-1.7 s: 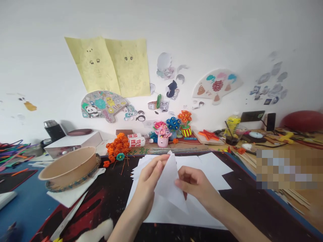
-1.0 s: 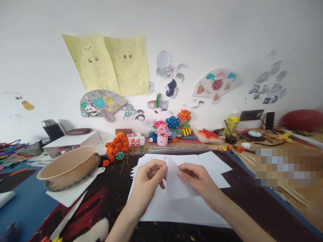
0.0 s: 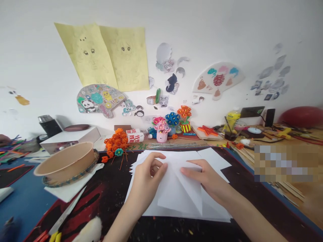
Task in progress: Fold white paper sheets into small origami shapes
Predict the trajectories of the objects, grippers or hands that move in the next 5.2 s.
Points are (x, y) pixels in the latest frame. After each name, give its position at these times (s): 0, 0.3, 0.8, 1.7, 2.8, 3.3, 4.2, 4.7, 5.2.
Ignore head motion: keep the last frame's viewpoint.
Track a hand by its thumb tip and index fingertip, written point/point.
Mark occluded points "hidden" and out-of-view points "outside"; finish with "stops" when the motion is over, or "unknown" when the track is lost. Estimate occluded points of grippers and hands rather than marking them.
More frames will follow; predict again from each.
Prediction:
white paper folded into a small square: (180, 188) (183, 193) (185, 191) (181, 189) (185, 204) (186, 203) (183, 204) (182, 205) (186, 210)
left hand: (166, 164)/(165, 162) (166, 166)/(170, 160) (165, 165)/(166, 166) (163, 162)/(163, 171) (176, 175)/(175, 185) (178, 175)/(175, 186) (176, 172)/(173, 184) (174, 171)/(174, 182) (178, 172)/(176, 183)
right hand: (181, 168)/(179, 167) (181, 169)/(183, 164) (182, 167)/(186, 163) (180, 169)/(178, 173) (177, 177)/(180, 184) (178, 172)/(179, 175) (179, 181)/(181, 182) (176, 184)/(182, 185) (179, 182)/(182, 185)

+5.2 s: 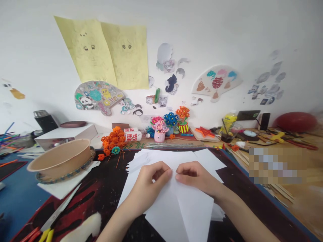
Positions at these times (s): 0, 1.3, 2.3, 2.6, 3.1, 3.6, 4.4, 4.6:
white paper folded into a small square: (180, 208) (167, 187) (162, 165) (165, 164) (162, 160) (160, 164) (158, 166) (147, 160)
left hand: (173, 171)/(172, 182) (159, 157)/(158, 168) (146, 153)/(146, 165) (147, 153)/(146, 162) (145, 150)/(147, 159) (146, 154)/(145, 151) (145, 152)/(144, 155) (137, 150)/(135, 153)
right hand: (174, 181)/(177, 184) (179, 198)/(164, 170) (176, 174)/(178, 179) (182, 167)/(192, 174) (178, 163)/(187, 169) (173, 168)/(182, 177) (170, 168)/(175, 183) (187, 157)/(185, 163)

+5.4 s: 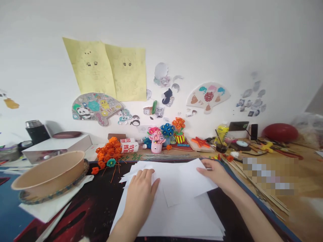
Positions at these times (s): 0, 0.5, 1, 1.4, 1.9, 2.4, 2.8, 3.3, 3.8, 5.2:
white rectangular paper sheet: (188, 182) hidden (157, 196) (154, 199) hidden (150, 200) (155, 194) hidden hidden hidden
left hand: (155, 178)/(155, 174) (159, 181)/(156, 162) (172, 190)/(162, 162) stops
right hand: (196, 169)/(197, 169) (194, 159)/(190, 149) (181, 170)/(176, 160) (180, 171)/(176, 161) (181, 171)/(176, 161) (181, 172)/(176, 162) (181, 172)/(176, 161) (180, 171)/(175, 161) (181, 172)/(176, 162) (180, 174)/(169, 167)

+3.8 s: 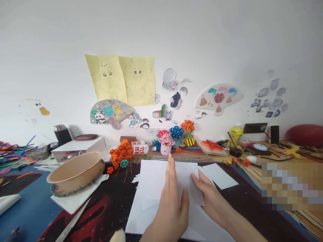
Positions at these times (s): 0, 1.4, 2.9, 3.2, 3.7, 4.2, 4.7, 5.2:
white rectangular paper sheet: (172, 182) (190, 170) (192, 169) (185, 171) (178, 173) stops
left hand: (182, 190)/(173, 162) (165, 180)/(173, 167) (181, 175)/(186, 178) (187, 181)/(185, 180) (175, 174)/(174, 186) (176, 176)/(174, 188) (177, 177)/(175, 188) (178, 177)/(177, 186)
right hand: (192, 172)/(186, 163) (191, 174)/(180, 167) (185, 184)/(187, 186) (187, 184)/(182, 174) (185, 189)/(182, 198) (185, 194)/(183, 200) stops

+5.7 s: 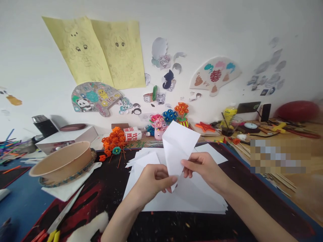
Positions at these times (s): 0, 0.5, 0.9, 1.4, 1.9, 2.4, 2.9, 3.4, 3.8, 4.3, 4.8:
white rectangular paper sheet: (178, 149) (182, 146) (183, 144) (176, 150) (178, 150) (174, 154) (184, 144) (183, 145) (186, 142) (179, 148) (178, 147)
left hand: (180, 177)/(177, 183) (180, 179)/(177, 189) (178, 183)/(173, 190) (184, 181)/(181, 181) (183, 189)/(175, 194) (183, 174)/(181, 180) (184, 179)/(179, 188) (184, 182)/(180, 192) (182, 178)/(179, 187) (184, 175)/(180, 182) (184, 175)/(179, 183)
right hand: (181, 161)/(183, 170) (185, 156)/(186, 165) (184, 156)/(185, 166) (179, 163)/(182, 172) (181, 160)/(186, 171) (176, 166)/(183, 177) (185, 157)/(190, 168) (185, 155)/(190, 167) (186, 153)/(190, 165) (180, 159)/(184, 172) (179, 163)/(182, 175)

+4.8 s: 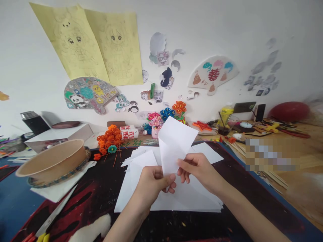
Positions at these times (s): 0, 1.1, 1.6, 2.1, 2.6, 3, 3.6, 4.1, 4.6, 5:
white rectangular paper sheet: (175, 146) (177, 145) (175, 149) (173, 154) (167, 161) (166, 164) (161, 165) (174, 192) (183, 202) (187, 195)
left hand: (180, 175)/(176, 182) (179, 176)/(173, 183) (178, 173)/(168, 179) (170, 165)/(160, 173) (154, 154)/(149, 169) (144, 149)/(151, 164) (144, 161)/(142, 173) (153, 174)/(152, 185) (170, 180)/(174, 188) (167, 180)/(169, 188)
right hand: (175, 162)/(178, 174) (172, 170)/(178, 182) (171, 174)/(179, 186) (168, 178)/(178, 190) (163, 186)/(174, 197) (161, 190)/(167, 200) (170, 170)/(169, 173) (178, 159)/(173, 162) (174, 179)/(177, 185) (179, 173)/(183, 178)

